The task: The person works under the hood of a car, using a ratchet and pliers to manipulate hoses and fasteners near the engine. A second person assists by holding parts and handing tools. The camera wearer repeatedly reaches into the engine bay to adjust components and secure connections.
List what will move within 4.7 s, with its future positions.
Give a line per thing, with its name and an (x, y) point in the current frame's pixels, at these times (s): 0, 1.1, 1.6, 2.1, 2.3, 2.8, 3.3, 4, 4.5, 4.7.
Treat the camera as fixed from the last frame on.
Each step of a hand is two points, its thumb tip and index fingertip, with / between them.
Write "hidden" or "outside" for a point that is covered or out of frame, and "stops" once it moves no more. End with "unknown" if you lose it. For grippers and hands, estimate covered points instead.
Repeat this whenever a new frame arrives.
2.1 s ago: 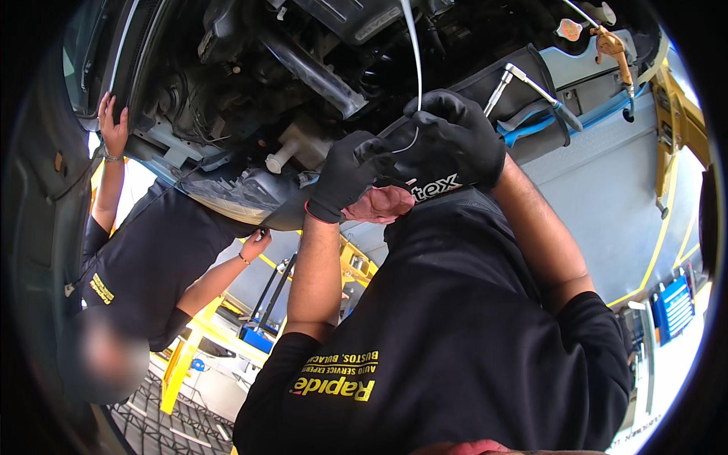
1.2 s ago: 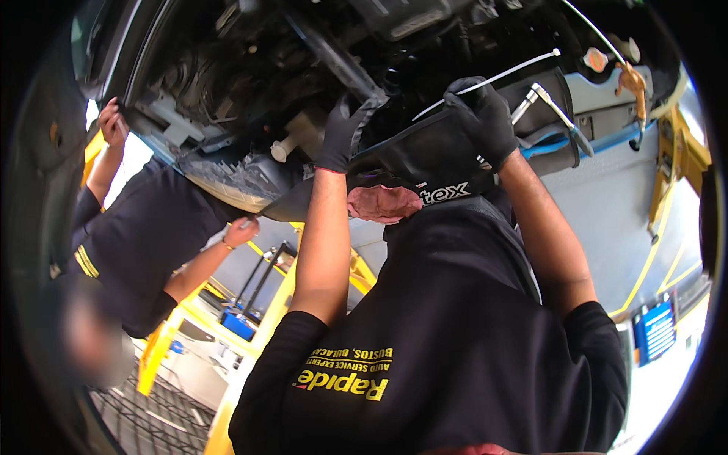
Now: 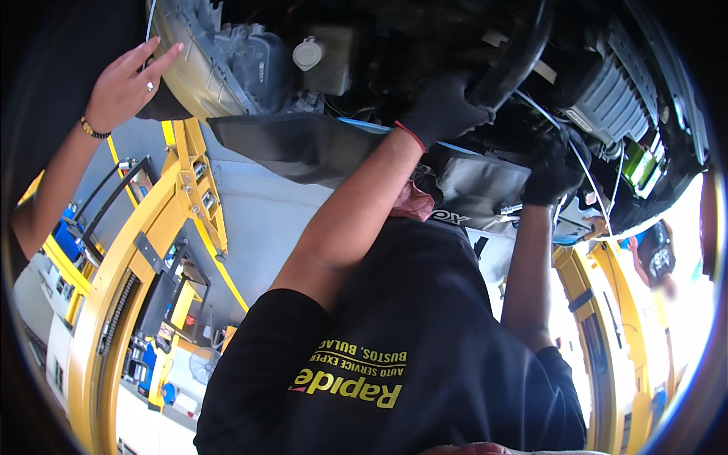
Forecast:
white zip tie: (569, 142) (536, 76) (537, 75) (564, 66) (566, 78) (565, 70) (621, 193) (595, 276) (593, 291) (594, 296)
left hand: (491, 117)/(473, 92) (476, 104)/(478, 102) (490, 103)/(470, 64) (472, 76)/(475, 70) (450, 55)/(468, 47) (456, 51)/(470, 48) (491, 119)/(504, 104) (550, 256)/(576, 220) (547, 221)/(569, 210) (543, 224)/(556, 221)
right hand: (559, 133)/(565, 129) (496, 82)/(495, 83) (502, 88)/(504, 80) (506, 86)/(512, 71) (509, 85)/(518, 73) (515, 90)/(512, 82) (607, 191)/(608, 169) (584, 252)/(597, 232) (575, 267)/(590, 250) (575, 273)/(584, 246)

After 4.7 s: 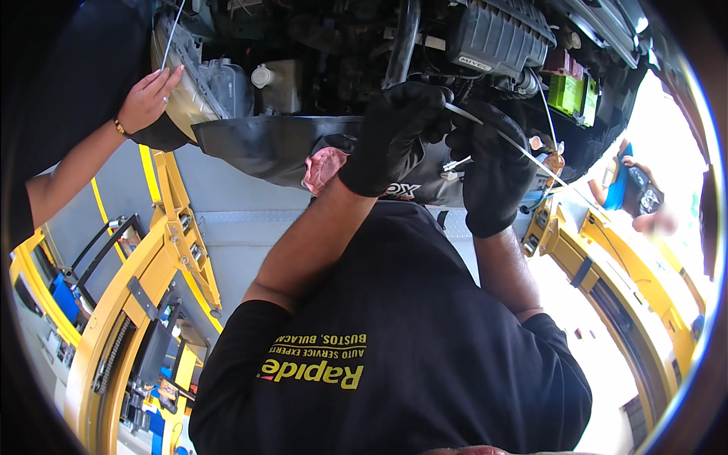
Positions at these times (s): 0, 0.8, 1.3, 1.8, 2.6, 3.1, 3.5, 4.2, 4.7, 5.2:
white zip tie: (518, 147) (476, 96) (434, 88) (439, 75) (426, 91) (413, 94) (430, 94) (427, 94) (422, 95) (432, 91)
left hand: (428, 104)/(437, 99) (354, 73)/(376, 66) (355, 72)/(360, 69) (366, 75)/(369, 65) (378, 78)/(386, 69) (376, 63)/(390, 63) (383, 64)/(396, 63) (384, 73)/(389, 66) (392, 75)/(396, 65) (389, 63)/(396, 56)
right hand: (479, 130)/(474, 107) (454, 87)/(457, 81) (429, 72)/(430, 62) (420, 56)/(423, 52) (424, 72)/(424, 65) (415, 83)/(413, 74) (427, 79)/(427, 70) (418, 78)/(420, 71) (414, 77)/(417, 70) (417, 71)/(419, 66)

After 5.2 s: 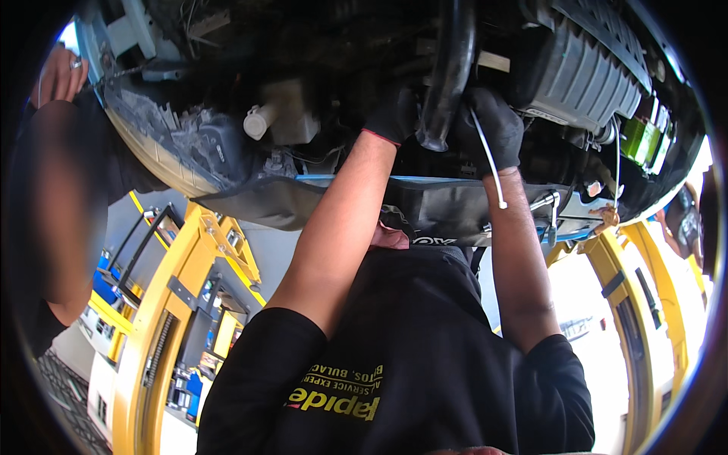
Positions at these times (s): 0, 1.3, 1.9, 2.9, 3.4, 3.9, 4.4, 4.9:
white zip tie: (481, 136) (536, 60) (543, 50) (522, 156) (509, 146) (487, 120) (482, 117) (479, 123)
left hand: (424, 79)/(434, 67) (439, 57)/(450, 51) (427, 99)/(429, 94) (404, 114)/(410, 100) (429, 117)/(427, 98) (398, 84)/(406, 78) (399, 95)/(403, 90) (420, 91)/(427, 81)
right hand: (462, 104)/(466, 96) (480, 76)/(488, 57) (484, 72)/(489, 51) (500, 140)/(507, 141) (494, 136)/(502, 137) (481, 118)/(485, 111) (441, 106)/(442, 101) (433, 112)/(431, 95)

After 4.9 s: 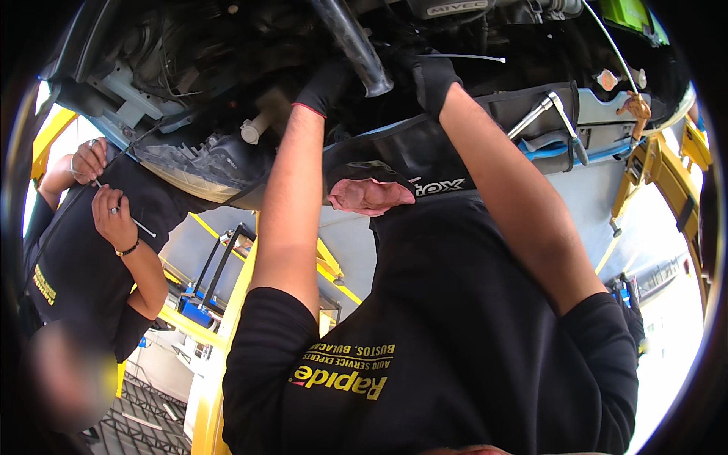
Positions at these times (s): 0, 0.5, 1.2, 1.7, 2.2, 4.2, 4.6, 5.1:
white zip tie: (449, 56) (470, 54) (397, 59) (386, 66) (388, 79) (393, 75) (390, 75) (385, 81)
left hand: (361, 52)/(369, 41) (346, 79)/(347, 66) (353, 85)/(354, 83) (359, 94)/(357, 75) (375, 89)/(374, 78) (384, 109)/(382, 94) (385, 96)/(378, 80) (379, 91)/(372, 80)
right hand: (398, 64)/(389, 50) (421, 71)/(408, 58) (405, 61)/(406, 51) (413, 84)/(402, 67) (409, 88)/(397, 71) (391, 107)/(402, 100) (394, 96)/(406, 92) (411, 97)/(410, 105)

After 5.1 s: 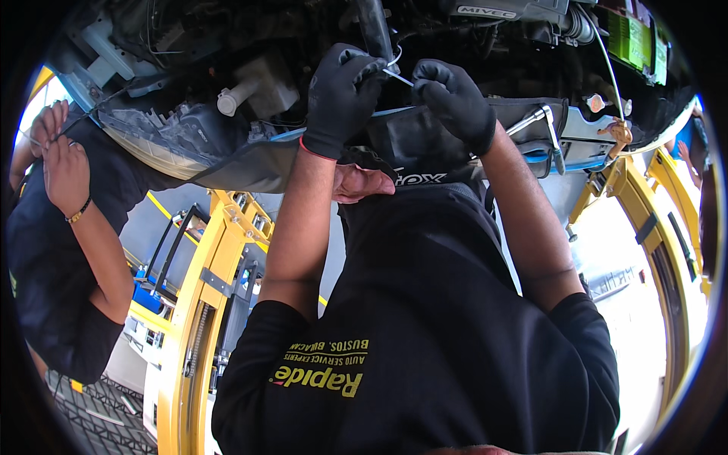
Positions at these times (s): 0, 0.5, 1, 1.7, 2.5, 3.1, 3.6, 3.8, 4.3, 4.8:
white zip tie: (392, 66) (395, 63) (396, 63) (392, 63) (379, 71) (379, 71) (379, 71) (383, 74) stops
left hand: (382, 75)/(378, 63) (382, 76)/(383, 62) (381, 73)/(379, 62) (379, 74)/(377, 61) (384, 74)/(379, 63) (382, 68)/(377, 63) (386, 66)/(357, 42) (399, 67)/(362, 30) (396, 64)/(360, 28) (380, 109)/(341, 75)
right hand: (417, 87)/(413, 94) (399, 81)/(404, 85) (398, 84)/(401, 99) (397, 78)/(394, 94) (390, 78)/(396, 81) (354, 72)/(365, 77) (417, 36)/(417, 41) (439, 65)/(442, 62) (446, 88)/(451, 78) (526, 28)/(542, 17)

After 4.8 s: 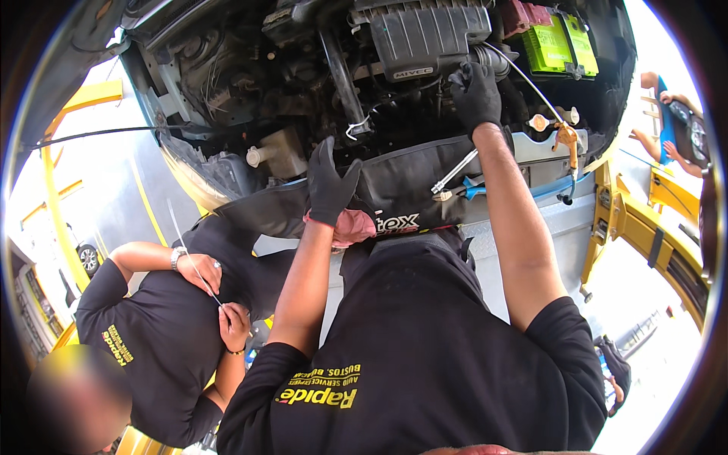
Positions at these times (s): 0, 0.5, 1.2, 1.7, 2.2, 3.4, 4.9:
left hand: (360, 163)/(332, 138) (356, 169)/(339, 154) (373, 227)/(360, 211) (436, 147)/(421, 125) (392, 180)/(378, 167) (490, 155)/(481, 142) (387, 77)/(329, 54)
right hand: (454, 79)/(465, 66) (459, 83)/(469, 66) (478, 117)/(489, 93) (535, 86)/(536, 73) (542, 101)/(539, 87) (506, 77)/(491, 72) (472, 60)/(458, 57)

